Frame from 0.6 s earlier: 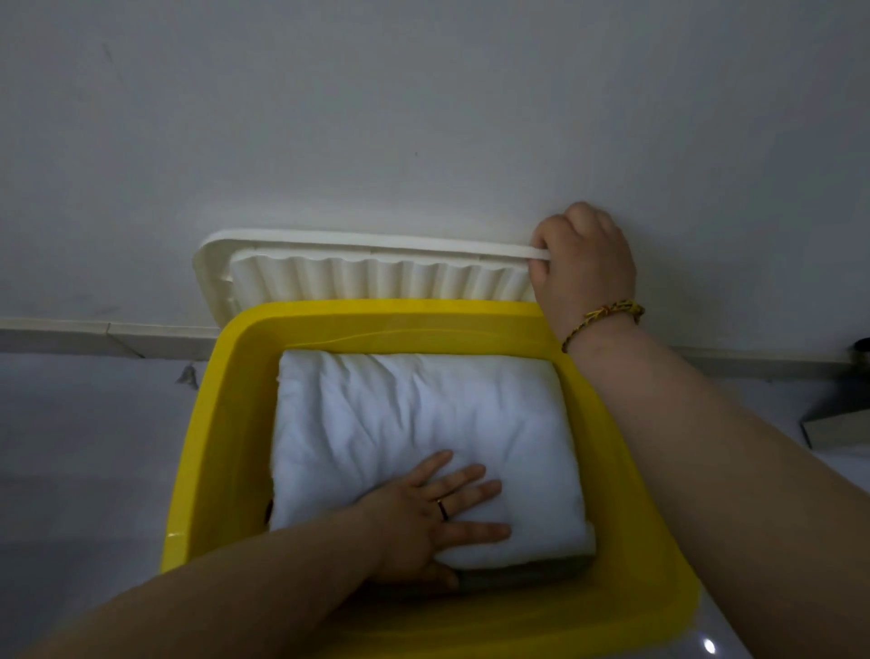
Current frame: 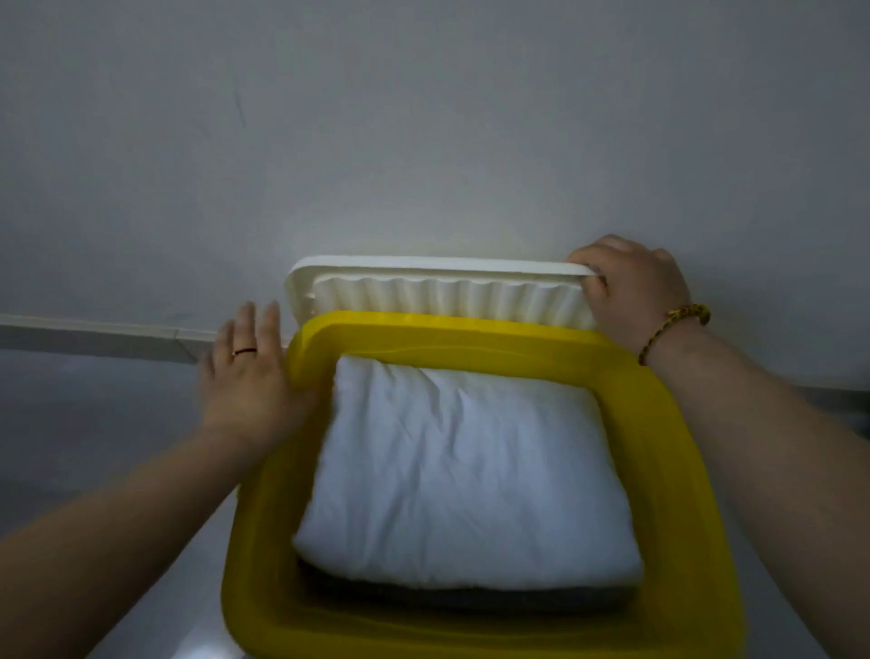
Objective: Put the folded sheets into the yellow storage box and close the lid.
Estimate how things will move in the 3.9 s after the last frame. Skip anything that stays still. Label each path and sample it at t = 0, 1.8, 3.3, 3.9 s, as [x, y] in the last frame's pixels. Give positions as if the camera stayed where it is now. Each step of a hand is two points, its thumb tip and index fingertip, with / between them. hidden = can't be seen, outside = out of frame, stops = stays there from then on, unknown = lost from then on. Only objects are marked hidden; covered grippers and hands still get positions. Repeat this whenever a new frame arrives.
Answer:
white ribbed lid with yellow handle: [455, 299] [441, 385] [449, 440] [450, 442]
left hand: [316, 370]/[272, 308] [245, 334]/[266, 315] [279, 365]/[277, 364] [308, 404]/[271, 420]
right hand: [586, 273]/[561, 259] [633, 453]/[617, 414] [634, 428]/[648, 408] [627, 434]/[636, 450]

